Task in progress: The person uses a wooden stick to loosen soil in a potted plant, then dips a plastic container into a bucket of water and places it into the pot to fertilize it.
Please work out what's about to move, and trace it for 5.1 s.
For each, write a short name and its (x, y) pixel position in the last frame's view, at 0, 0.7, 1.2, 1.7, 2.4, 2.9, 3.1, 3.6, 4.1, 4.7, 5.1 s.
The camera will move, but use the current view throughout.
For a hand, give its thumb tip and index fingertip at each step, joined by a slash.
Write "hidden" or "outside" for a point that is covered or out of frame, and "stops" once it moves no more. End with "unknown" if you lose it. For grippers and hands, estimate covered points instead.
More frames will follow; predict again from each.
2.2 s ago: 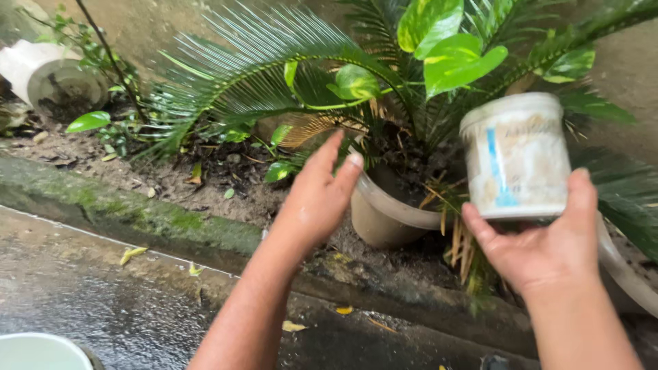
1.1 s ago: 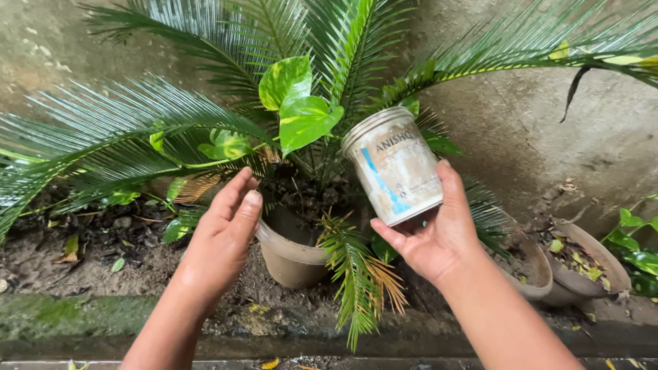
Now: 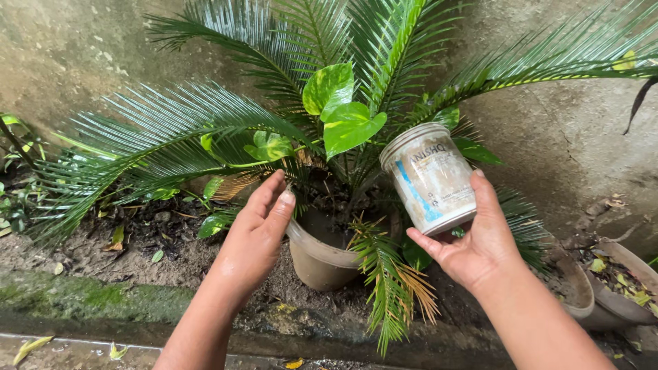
white plastic container with blue-striped label: (431, 179) (413, 181) (414, 179) (412, 176) (420, 175) stops
right hand: (475, 172)/(453, 180) (449, 172)/(435, 183) (450, 172)/(438, 180) (452, 170)/(440, 179) (451, 171)/(442, 177) stops

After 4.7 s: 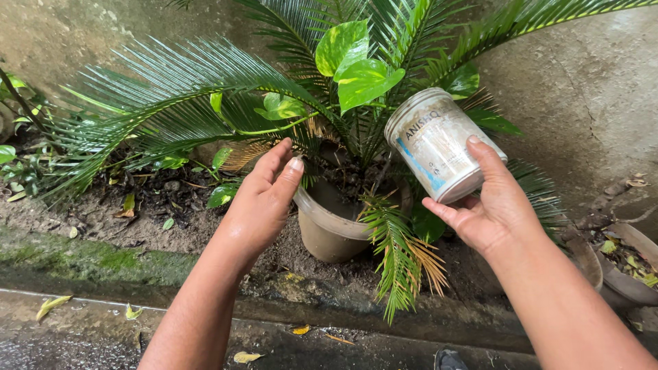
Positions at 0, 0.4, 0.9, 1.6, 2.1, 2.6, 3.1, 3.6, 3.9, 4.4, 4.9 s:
white plastic container with blue-striped label: (442, 145) (444, 142) (444, 140) (448, 141) (449, 142) (452, 138) (453, 137) (455, 137) (456, 137) (396, 133) (25, 284)
right hand: (474, 142)/(467, 149) (474, 138)/(468, 145) (473, 137)/(468, 143) (476, 137)/(475, 145) (476, 137)/(476, 144) (477, 135)/(473, 138) (476, 133)/(477, 137) (477, 133)/(480, 136) (479, 132)/(482, 133) (464, 146)/(406, 140) (176, 215)/(185, 214)

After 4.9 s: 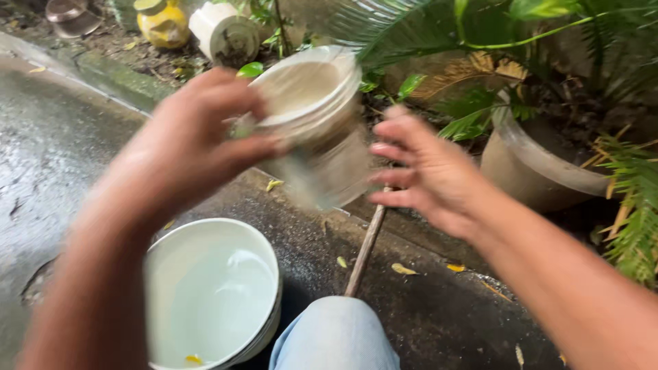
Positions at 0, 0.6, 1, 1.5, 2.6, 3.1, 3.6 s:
white plastic container with blue-striped label: (311, 125) (214, 300) (228, 281) stops
white bucket: (211, 295) (211, 295) (211, 295) (211, 295) (211, 295) (216, 287) (256, 333)
wooden stick with metal hoe head: (367, 247) (367, 247) (367, 247) (367, 247) (396, 157) (385, 229) (434, 223)
left hand: (273, 150)/(257, 138) (235, 290)/(229, 252) (320, 227)/(308, 219) (303, 208)/(296, 210) (279, 240)/(232, 206) (277, 262)/(279, 265) (318, 343)/(324, 344)
right hand: (403, 109)/(385, 125) (345, 183)/(345, 186) (386, 229)/(405, 229) (354, 243)/(371, 237) (405, 189)/(393, 165) (392, 254)/(382, 226) (450, 247)/(426, 225)

